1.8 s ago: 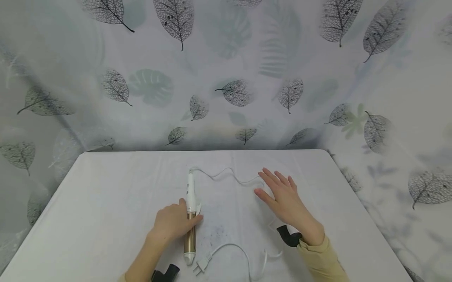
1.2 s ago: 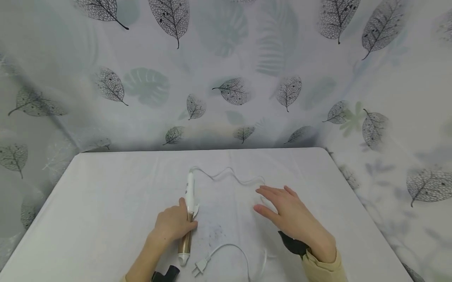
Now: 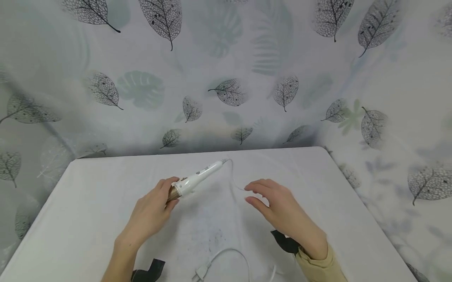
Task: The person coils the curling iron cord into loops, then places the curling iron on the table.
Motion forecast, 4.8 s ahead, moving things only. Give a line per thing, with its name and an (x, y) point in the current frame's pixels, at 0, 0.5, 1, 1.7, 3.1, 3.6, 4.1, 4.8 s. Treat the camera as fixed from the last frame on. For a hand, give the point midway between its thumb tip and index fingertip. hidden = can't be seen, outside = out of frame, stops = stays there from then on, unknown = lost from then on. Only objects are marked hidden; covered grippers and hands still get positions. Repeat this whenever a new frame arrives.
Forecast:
white and gold curling iron with cord: (178, 190) (178, 192) (178, 197) (187, 207) (183, 202) (178, 191) stops
left hand: (181, 191) (181, 195) (191, 201) (200, 210) (196, 207) (188, 194) stops
right hand: (248, 197) (244, 202) (236, 203) (242, 192) (240, 188) (239, 202) (237, 208) (238, 212)

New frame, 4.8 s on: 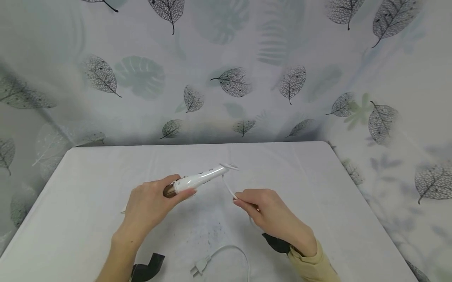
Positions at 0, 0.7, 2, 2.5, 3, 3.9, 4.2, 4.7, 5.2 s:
white and gold curling iron with cord: (179, 186) (183, 192) (191, 214) (191, 207) (186, 198) (180, 188) (178, 186) (174, 183) (171, 181)
left hand: (188, 188) (192, 197) (202, 223) (203, 214) (199, 203) (192, 190) (190, 188) (185, 187) (181, 185)
right hand: (241, 209) (242, 200) (248, 193) (247, 188) (247, 194) (237, 189) (232, 196) stops

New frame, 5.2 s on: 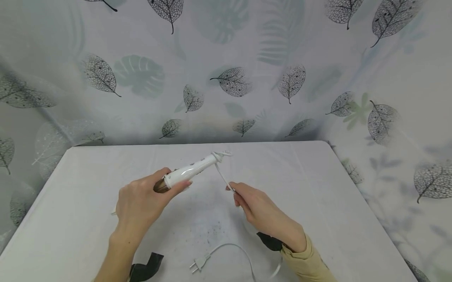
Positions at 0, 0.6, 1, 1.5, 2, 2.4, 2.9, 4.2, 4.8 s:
white and gold curling iron with cord: (170, 180) (174, 187) (178, 192) (184, 201) (188, 209) (187, 209) (185, 208) (179, 188) (176, 184)
left hand: (180, 184) (185, 191) (189, 196) (193, 210) (198, 217) (198, 216) (197, 215) (190, 191) (187, 188)
right hand: (233, 194) (236, 193) (240, 192) (243, 191) (243, 192) (240, 192) (238, 194) (233, 191) (225, 199)

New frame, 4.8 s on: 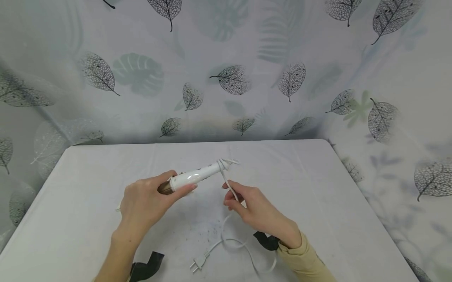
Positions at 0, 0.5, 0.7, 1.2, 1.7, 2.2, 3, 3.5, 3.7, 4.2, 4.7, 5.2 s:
white and gold curling iron with cord: (175, 183) (170, 180) (168, 179) (168, 180) (170, 182) (175, 187) (186, 202) (189, 209) (190, 210) (189, 205) (182, 194) (178, 190)
left hand: (187, 187) (181, 184) (180, 180) (180, 179) (181, 180) (188, 187) (197, 209) (200, 218) (200, 218) (202, 211) (196, 198) (190, 193)
right hand: (225, 198) (227, 203) (226, 205) (225, 201) (231, 192) (238, 191) (241, 189) (242, 188) (241, 187) (238, 186) (228, 196) (226, 213)

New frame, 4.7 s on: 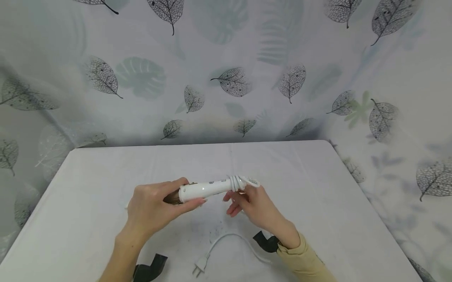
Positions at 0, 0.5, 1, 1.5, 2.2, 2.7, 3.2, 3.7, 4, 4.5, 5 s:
white and gold curling iron with cord: (184, 194) (180, 190) (180, 187) (179, 185) (183, 191) (189, 201) (193, 210) (193, 209) (191, 208) (184, 202) (181, 194)
left hand: (197, 198) (192, 194) (189, 191) (186, 190) (192, 198) (199, 209) (204, 218) (206, 215) (204, 213) (199, 206) (194, 197)
right hand: (229, 196) (227, 213) (231, 213) (236, 204) (237, 193) (235, 196) (245, 188) (243, 191) (239, 192) (236, 194) (227, 204)

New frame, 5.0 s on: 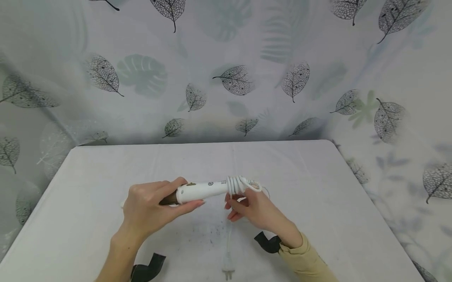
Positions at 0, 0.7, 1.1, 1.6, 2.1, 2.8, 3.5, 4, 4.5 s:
white and gold curling iron with cord: (182, 194) (179, 188) (179, 187) (178, 187) (178, 192) (190, 210) (188, 207) (185, 199) (181, 192)
left hand: (195, 198) (191, 191) (190, 190) (190, 191) (188, 198) (201, 218) (201, 213) (199, 203) (194, 196)
right hand: (228, 204) (230, 219) (232, 214) (235, 207) (231, 204) (238, 196) (232, 193) (225, 197) (223, 206)

